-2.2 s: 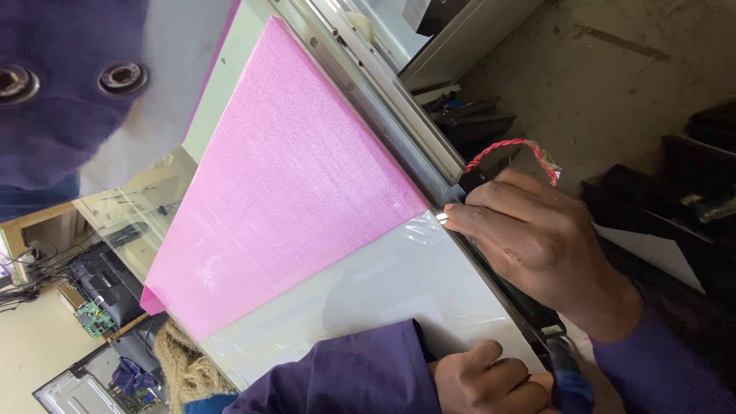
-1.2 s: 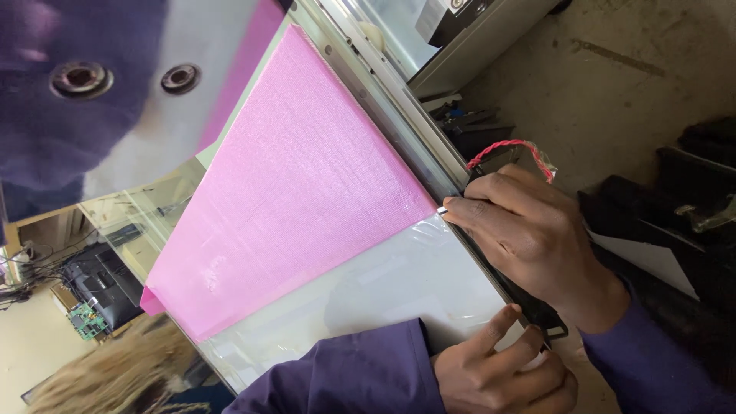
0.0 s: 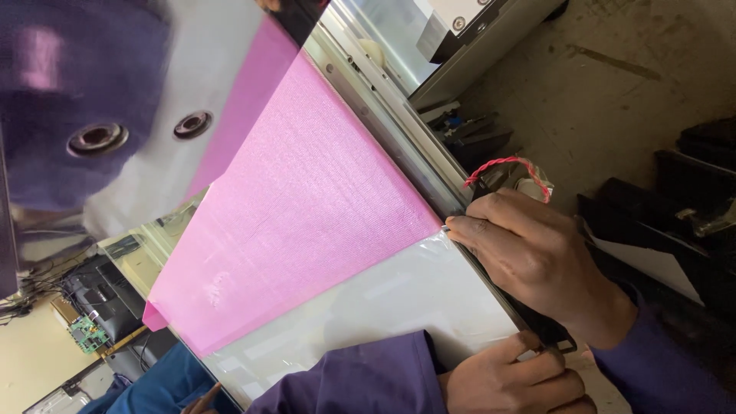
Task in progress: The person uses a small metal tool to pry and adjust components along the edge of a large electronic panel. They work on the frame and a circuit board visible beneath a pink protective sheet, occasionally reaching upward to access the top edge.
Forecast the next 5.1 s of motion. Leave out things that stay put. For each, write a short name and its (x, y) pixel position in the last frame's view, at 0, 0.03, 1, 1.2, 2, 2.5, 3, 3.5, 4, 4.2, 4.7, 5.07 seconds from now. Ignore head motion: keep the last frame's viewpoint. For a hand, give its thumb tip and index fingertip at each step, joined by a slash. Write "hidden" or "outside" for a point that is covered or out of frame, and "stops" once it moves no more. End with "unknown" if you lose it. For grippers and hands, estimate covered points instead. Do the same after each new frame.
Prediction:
small metal-tipped probe tool with twisted red wire: (477, 191) (477, 190) (473, 185) (471, 185) (462, 182) (460, 181) (460, 180) (451, 174) (449, 171) (449, 170) (444, 170) (441, 167)
left hand: (584, 393)/(578, 394) (584, 393)/(577, 394) (590, 389)/(569, 394) (584, 386)/(576, 390) (574, 396)/(578, 390) (575, 403)/(578, 392) (573, 403)/(574, 392) (572, 396)/(562, 391) (567, 393)/(565, 392) (566, 392)/(559, 394) (566, 385)/(568, 388) (563, 390)/(570, 389)
right hand: (456, 221)/(450, 217) (457, 221)/(450, 219) (456, 216)/(448, 215) (455, 218)/(446, 213) (442, 217)/(439, 211) (440, 215)/(437, 209) (439, 211)/(435, 208) (433, 207)/(429, 202) (433, 199)/(429, 198) (433, 196)/(429, 195) (435, 200)/(424, 198) (431, 197)/(421, 196)

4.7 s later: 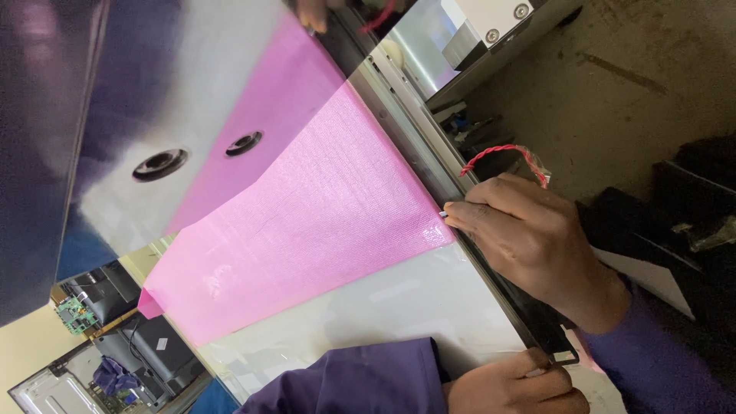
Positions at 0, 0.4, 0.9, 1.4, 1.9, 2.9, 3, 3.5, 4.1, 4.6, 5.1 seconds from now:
small metal-tipped probe tool with twisted red wire: (470, 179) (467, 176) (458, 158) (450, 158) (447, 140) (440, 140) (440, 140) (430, 137) (427, 129) (430, 130) (435, 132)
left hand: (569, 394)/(571, 397) (567, 400)/(574, 399) (570, 413)/(571, 402) (571, 411)/(565, 402) (571, 407)/(572, 396) (569, 379)/(555, 375) (568, 385)/(551, 380) (568, 377)/(557, 377) (562, 375)/(562, 373) (573, 379)/(552, 381) (570, 365)/(525, 338)
right hand: (458, 209)/(448, 207) (454, 205)/(444, 204) (438, 185)/(439, 188) (435, 179)/(432, 189) (429, 165)/(428, 172) (421, 167)/(423, 175) (420, 168)/(421, 172) (419, 165)/(418, 169) (409, 160)/(409, 160) (409, 160)/(415, 161) (414, 158)/(419, 168)

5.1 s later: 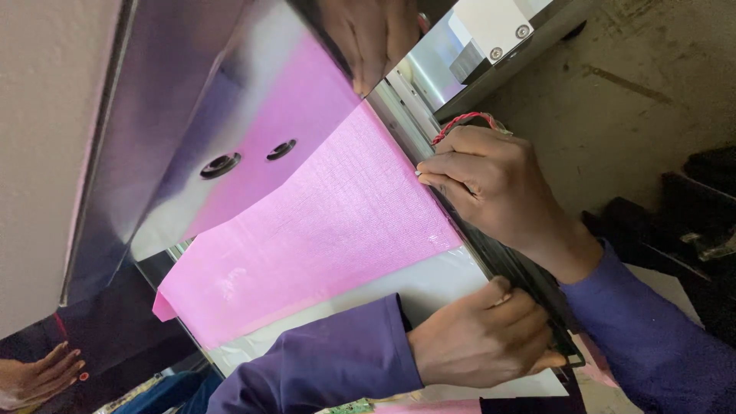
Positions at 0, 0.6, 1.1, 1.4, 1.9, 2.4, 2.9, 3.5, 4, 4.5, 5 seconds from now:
small metal-tipped probe tool with twisted red wire: (440, 140) (440, 142) (440, 141) (441, 135) (431, 135) (428, 120) (435, 98) (439, 91) (388, 130) (383, 131) (382, 117)
left hand: (570, 360)/(528, 336) (541, 305)/(500, 294) stops
right hand: (421, 163)/(426, 173) (422, 166)/(426, 171) (420, 166)/(425, 172) (420, 165)/(428, 168) (418, 158)/(419, 172) (404, 148)/(410, 153) (401, 141)/(407, 151) (396, 133)/(404, 147) (387, 120)/(399, 132) (389, 122)/(394, 137) (385, 107)/(389, 112)

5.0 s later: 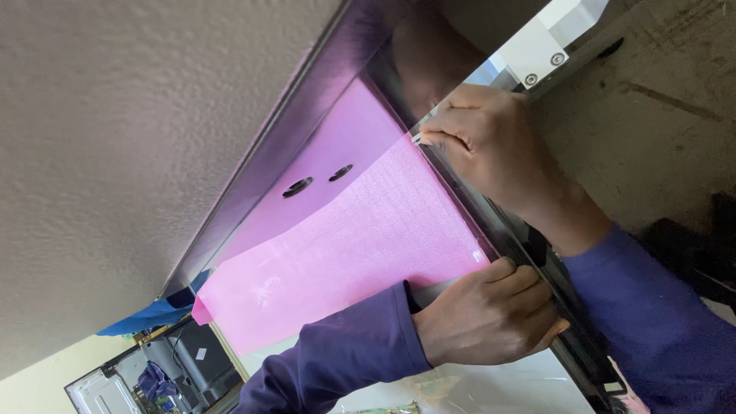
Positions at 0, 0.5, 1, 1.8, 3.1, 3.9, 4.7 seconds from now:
left hand: (574, 324)/(537, 315) (573, 326)/(533, 317) (572, 329)/(532, 319) (550, 313)/(519, 294) (517, 273)/(493, 264) stops
right hand: (421, 129)/(425, 133) (412, 133)/(415, 137) (408, 130)/(439, 144) (411, 134)/(413, 132) (410, 137)/(436, 147) (441, 113)/(459, 145) (434, 100)/(446, 128)

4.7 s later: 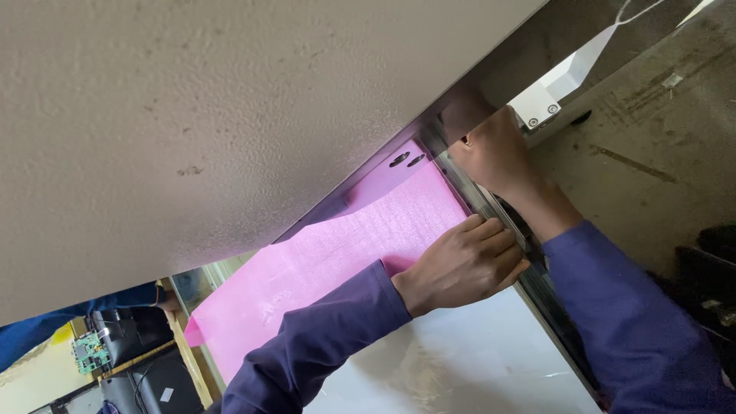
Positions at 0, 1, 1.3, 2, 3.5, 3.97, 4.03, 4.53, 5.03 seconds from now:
small metal-tipped probe tool with twisted red wire: hidden hidden hidden hidden (512, 155) (694, 390) (673, 411) outside outside
left hand: (529, 264)/(508, 258) (529, 263)/(507, 259) (526, 263)/(507, 258) (527, 262)/(507, 258) (537, 280)/(514, 267) (546, 287)/(507, 273) (548, 290)/(508, 276) (608, 392)/(552, 345) outside
right hand: (456, 129)/(465, 151) (445, 110)/(451, 119) (444, 110)/(450, 115) (439, 112)/(442, 105) (482, 145)/(483, 148) outside/(698, 386) outside/(648, 392) outside outside

